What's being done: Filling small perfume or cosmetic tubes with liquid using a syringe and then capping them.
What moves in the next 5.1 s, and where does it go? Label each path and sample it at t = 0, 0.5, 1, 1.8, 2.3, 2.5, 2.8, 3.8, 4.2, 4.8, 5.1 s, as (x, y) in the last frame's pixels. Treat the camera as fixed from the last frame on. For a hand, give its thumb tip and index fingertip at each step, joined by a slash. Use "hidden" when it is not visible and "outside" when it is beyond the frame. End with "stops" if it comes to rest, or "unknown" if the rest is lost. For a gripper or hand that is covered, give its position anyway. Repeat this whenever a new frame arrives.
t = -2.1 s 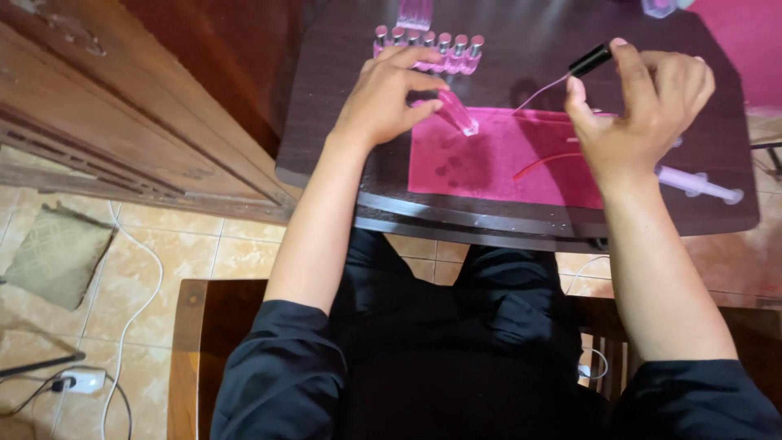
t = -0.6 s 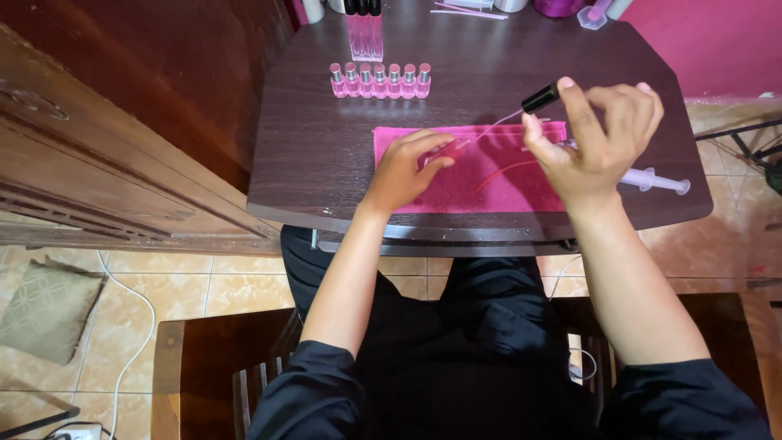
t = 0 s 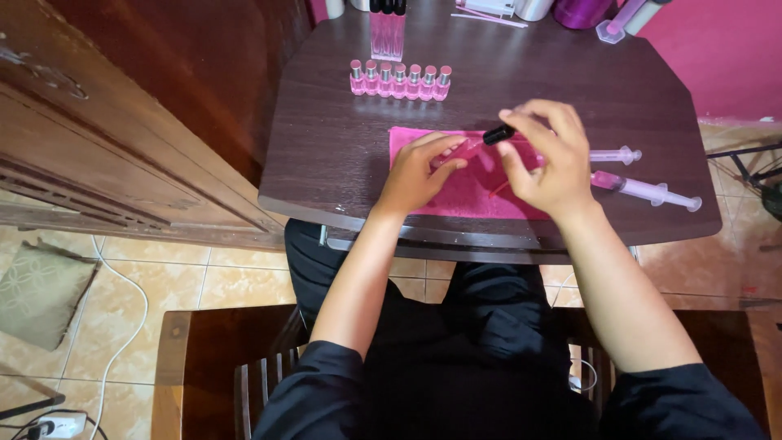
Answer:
black spray cap with dip tube: (499, 133) (477, 134) (475, 139) (463, 136) stops
clear syringe with metal needle: (607, 156) (607, 156) (607, 156) (607, 156) (607, 156) (607, 156) (674, 168) (431, 248) (396, 211) (403, 202) (402, 203)
translucent needle cap: (553, 157) (553, 157) (553, 157) (553, 157) (567, 153) (564, 151) (600, 161) (372, 294) (427, 237) (420, 215) (410, 224)
left hand: (468, 163)/(470, 140) (466, 162)/(465, 138) (465, 164)/(462, 144) (459, 170)/(456, 151) (547, 161)/(541, 153) (545, 155)/(540, 153) (570, 170)/(573, 157) (351, 298)/(355, 282) (382, 238)/(410, 217) (397, 218)/(411, 205) (393, 217)/(409, 209)
right hand: (496, 143)/(498, 116) (491, 138)/(491, 116) (471, 137)/(484, 95) outside unknown

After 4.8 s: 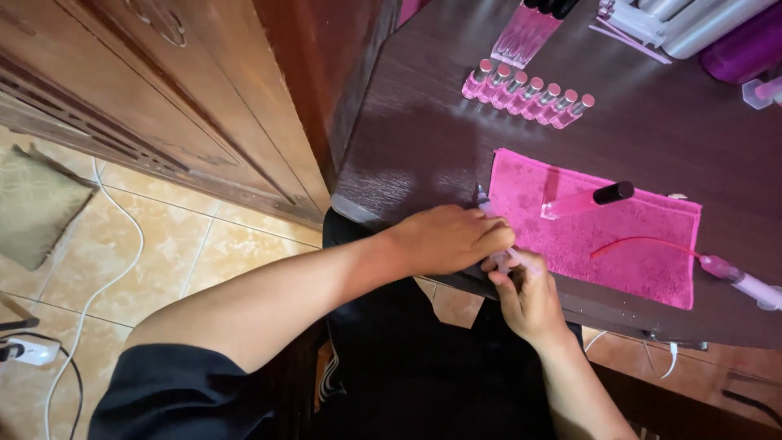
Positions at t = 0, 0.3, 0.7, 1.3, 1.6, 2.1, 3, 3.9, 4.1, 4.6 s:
clear syringe with metal needle: (494, 232) (495, 234) (490, 229) (492, 230) (491, 231) (493, 232) (492, 229) (469, 198) stops
translucent needle cap: (520, 258) (509, 267) (509, 266) (508, 263) (508, 261) (507, 258) (507, 254) (484, 218) stops
left hand: (484, 249)/(505, 239) (484, 250)/(503, 244) (483, 248)/(499, 241) (482, 244)/(501, 239) (482, 241)/(505, 236) (486, 239)/(503, 234) (488, 234)/(502, 229) (460, 203)/(476, 190) stops
right hand: (491, 275)/(505, 264) (489, 278)/(501, 269) (497, 275)/(501, 268) (501, 272)/(499, 269) (500, 272)/(499, 272) (499, 273)/(497, 274) (504, 273)/(501, 278) (478, 240)/(479, 238) stops

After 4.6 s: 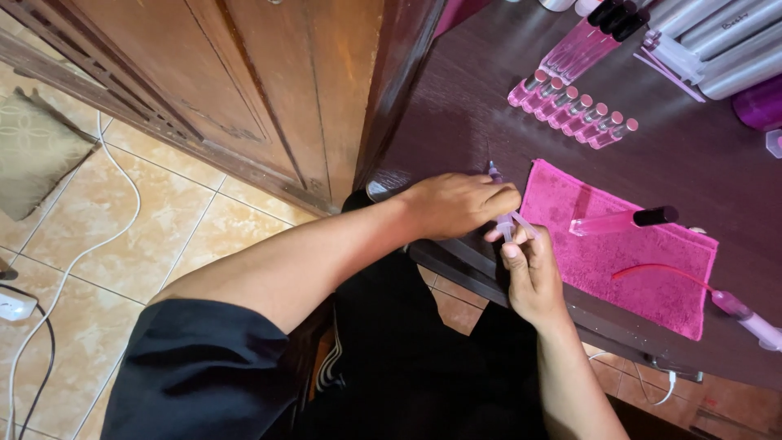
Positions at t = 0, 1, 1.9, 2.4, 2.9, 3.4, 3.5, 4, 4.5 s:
clear syringe with metal needle: (501, 204) (483, 209) (482, 206) (473, 197) (472, 195) (474, 196) (474, 195) (461, 175) (458, 176)
translucent needle cap: (523, 224) (505, 233) (505, 224) (499, 217) (498, 204) (500, 204) (500, 205) (494, 179) (493, 177)
left hand: (498, 205)/(516, 200) (478, 216)/(493, 203) (482, 208)/(493, 198) (475, 202)/(485, 188) (470, 195)/(482, 178) (473, 201)/(483, 179) (474, 202)/(484, 179) (470, 196)/(474, 160) (471, 196)/(472, 156)
right hand: (509, 246)/(509, 246) (492, 251)/(494, 252) (495, 248)/(494, 250) (493, 239)/(494, 239) (491, 230)/(490, 230) (490, 232)/(492, 234) (491, 233)/(491, 235) (482, 212)/(481, 212) (476, 209)/(475, 209)

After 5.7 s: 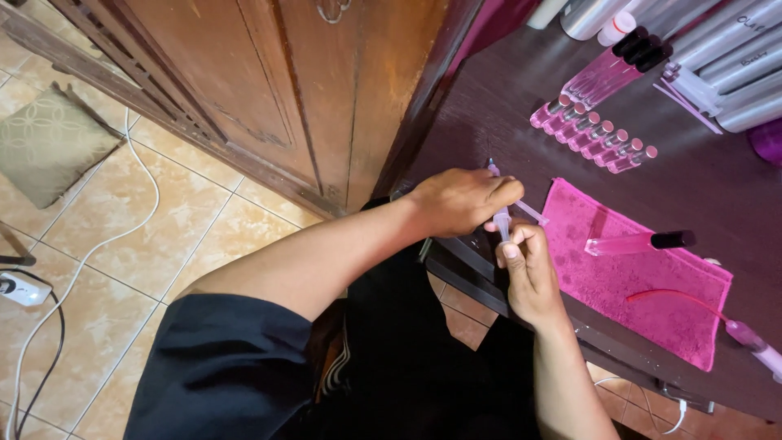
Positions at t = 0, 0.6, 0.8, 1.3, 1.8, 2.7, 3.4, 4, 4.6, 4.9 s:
clear syringe with metal needle: (499, 204) (498, 205) (497, 205) (560, 303) (566, 428) (680, 419) (753, 430) (681, 336) (652, 325) (656, 328)
translucent needle cap: (530, 211) (530, 210) (529, 210) (602, 329) (549, 424) (539, 302) (564, 265) stops
left hand: (497, 198)/(520, 190) (497, 197)/(519, 189) (498, 197)/(517, 190) (556, 297)/(563, 285) (542, 396)/(548, 399) (532, 303)/(516, 290) (554, 269)/(560, 255) (554, 265)/(549, 256) stops
right hand: (509, 245)/(507, 247) (506, 248)/(503, 252) (508, 247)/(505, 251) (578, 371)/(598, 342) outside/(568, 403) outside outside (647, 387)/(665, 354) (627, 374)/(642, 337) (640, 375)/(644, 340)

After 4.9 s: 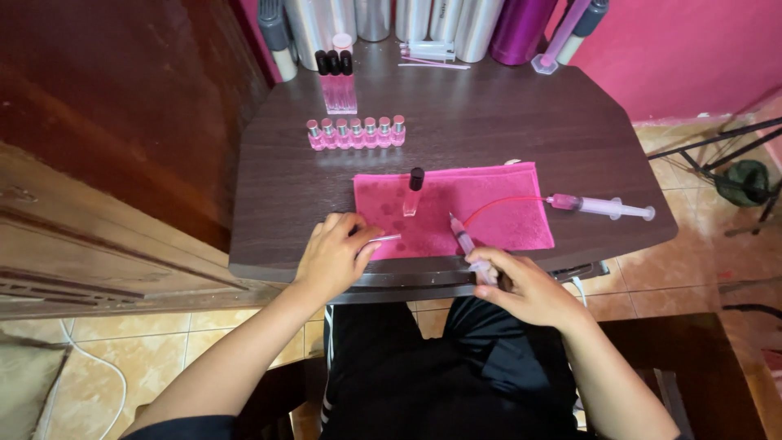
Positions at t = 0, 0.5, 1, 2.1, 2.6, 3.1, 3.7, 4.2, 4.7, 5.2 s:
clear syringe with metal needle: (469, 247) (531, 221) outside outside (640, 35) (639, 140) (532, 249) (533, 250) (494, 269) (483, 274)
translucent needle cap: (385, 238) (382, 242) (385, 246) (386, 251) (387, 248) (400, 247) (422, 263) (423, 265) (435, 280) (433, 281)
left hand: (377, 246)/(377, 238) (378, 245)/(377, 233) (378, 249)/(381, 230) (377, 248)/(380, 231) (379, 248)/(377, 239) (387, 245)/(386, 241) (406, 261)/(405, 253) (406, 261)/(406, 255) (416, 274)/(418, 267) (409, 273)/(415, 271)
right hand: (478, 290)/(468, 261) (560, 253)/(532, 221) outside outside outside (719, 132)/(694, 144) (586, 245)/(574, 256) (589, 245)/(576, 257) (548, 262)/(537, 273) (529, 272)/(519, 282)

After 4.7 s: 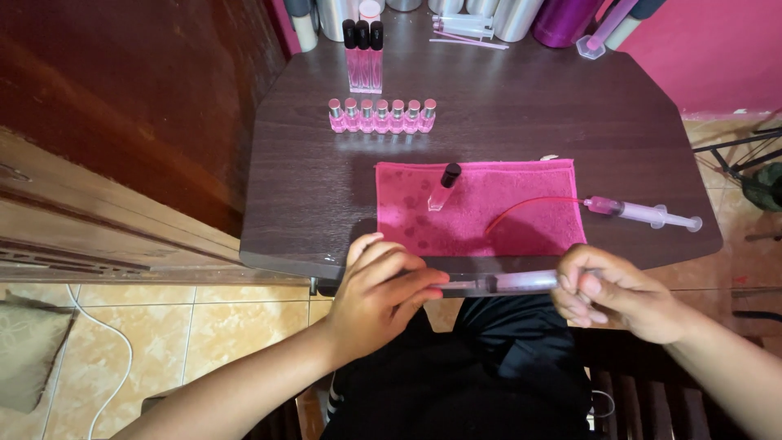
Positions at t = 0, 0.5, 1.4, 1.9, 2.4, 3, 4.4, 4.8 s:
glass perfume tube with pink liquid: (440, 197) (440, 197) (440, 197) (440, 197) (440, 197) (440, 197) (568, 223) (510, 204)
black spray cap with dip tube: (451, 175) (451, 175) (451, 175) (451, 175) (451, 175) (451, 175) (588, 204) (533, 175)
clear syringe with metal needle: (523, 282) (509, 286) (513, 293) (513, 327) (517, 318) (559, 231) (542, 228) (542, 228)
translucent needle cap: (455, 286) (452, 287) (451, 290) (450, 322) (448, 304) (500, 201) (483, 214) (483, 214)
left hand: (440, 287)/(442, 279) (431, 285)/(438, 283) (439, 295)/(430, 287) (439, 328)/(425, 321) (431, 307)/(416, 308) (433, 216)/(425, 166) (542, 182)/(588, 217) (494, 194)/(522, 212)
right hand: (588, 284)/(574, 293) (564, 290)/(550, 300) (550, 303)/(536, 284) (554, 340)/(555, 340) (556, 330)/(562, 337) (600, 260)/(595, 256) (618, 209)/(618, 187) (522, 185)/(517, 186)

